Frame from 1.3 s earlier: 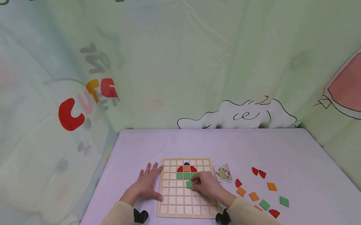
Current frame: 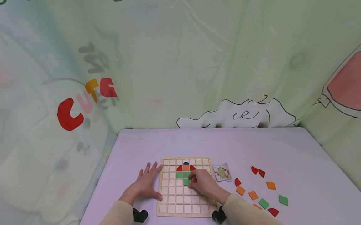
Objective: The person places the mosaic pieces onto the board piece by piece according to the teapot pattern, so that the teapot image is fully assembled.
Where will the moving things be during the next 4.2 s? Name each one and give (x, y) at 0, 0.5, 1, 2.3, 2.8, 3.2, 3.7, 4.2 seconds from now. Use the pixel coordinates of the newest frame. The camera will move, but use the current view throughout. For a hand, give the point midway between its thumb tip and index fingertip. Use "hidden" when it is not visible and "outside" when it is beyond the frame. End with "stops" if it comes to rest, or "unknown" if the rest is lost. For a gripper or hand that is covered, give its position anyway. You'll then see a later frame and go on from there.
orange square mosaic tile: (253, 195) (253, 195) (253, 195) (253, 195) (252, 192) (251, 189) (251, 187) (250, 184)
right hand: (197, 183) (200, 183) (225, 177) (260, 193) (259, 192) (259, 190) (260, 187) (259, 184)

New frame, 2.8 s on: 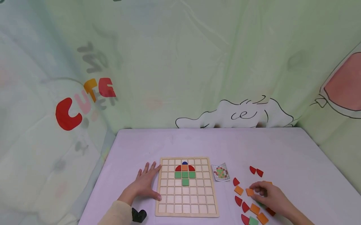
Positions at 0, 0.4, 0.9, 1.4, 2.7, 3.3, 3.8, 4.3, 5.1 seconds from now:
orange square mosaic tile: (250, 192) (249, 189) (249, 186) (248, 183) (192, 183) (182, 182) (179, 181) stops
right hand: (258, 191) (257, 189) (258, 186) (257, 184) (201, 184) (191, 183) (188, 183) (188, 183) (191, 181)

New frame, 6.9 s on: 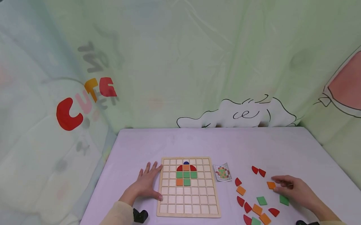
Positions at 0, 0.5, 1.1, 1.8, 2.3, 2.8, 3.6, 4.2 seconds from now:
orange square mosaic tile: (271, 185) (271, 185) (266, 183) (236, 177) (219, 178) (207, 179) (195, 182) (194, 182)
right hand: (279, 183) (280, 184) (274, 183) (244, 178) (227, 178) (215, 180) (204, 183) (203, 184)

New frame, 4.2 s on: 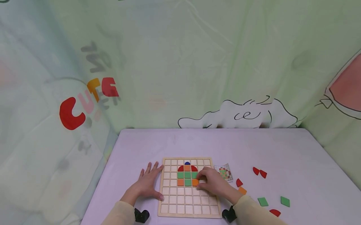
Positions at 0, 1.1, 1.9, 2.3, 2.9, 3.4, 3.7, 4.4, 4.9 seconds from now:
green square mosaic tile: (263, 202) (263, 202) (263, 202) (263, 202) (263, 202) (263, 202) (262, 202) (262, 198) (249, 193)
right hand: (204, 184) (213, 179) (252, 180) (266, 190) (272, 200) (272, 200) (271, 199) (270, 199) (257, 193)

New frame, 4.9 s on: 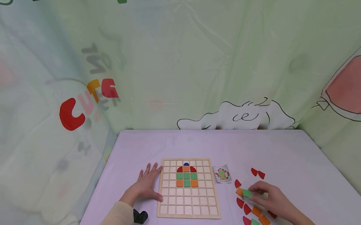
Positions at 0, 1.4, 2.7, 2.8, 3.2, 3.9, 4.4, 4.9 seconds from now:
green square mosaic tile: (247, 193) (200, 189) (193, 190) stops
right hand: (255, 194) (210, 190) (203, 191) stops

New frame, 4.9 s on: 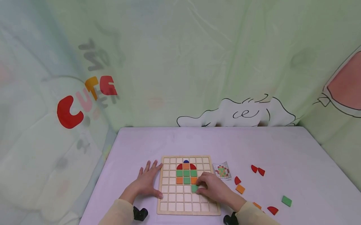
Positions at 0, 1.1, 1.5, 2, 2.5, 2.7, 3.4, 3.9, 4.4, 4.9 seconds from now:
green square mosaic tile: (287, 201) (287, 201) (287, 201) (287, 201) (287, 201) (287, 201) (286, 200) (286, 199) (273, 192) (245, 185)
right hand: (204, 189) (236, 182) (265, 184) (293, 192) (294, 199) (293, 202) (294, 204) (294, 201) (282, 192) (253, 185)

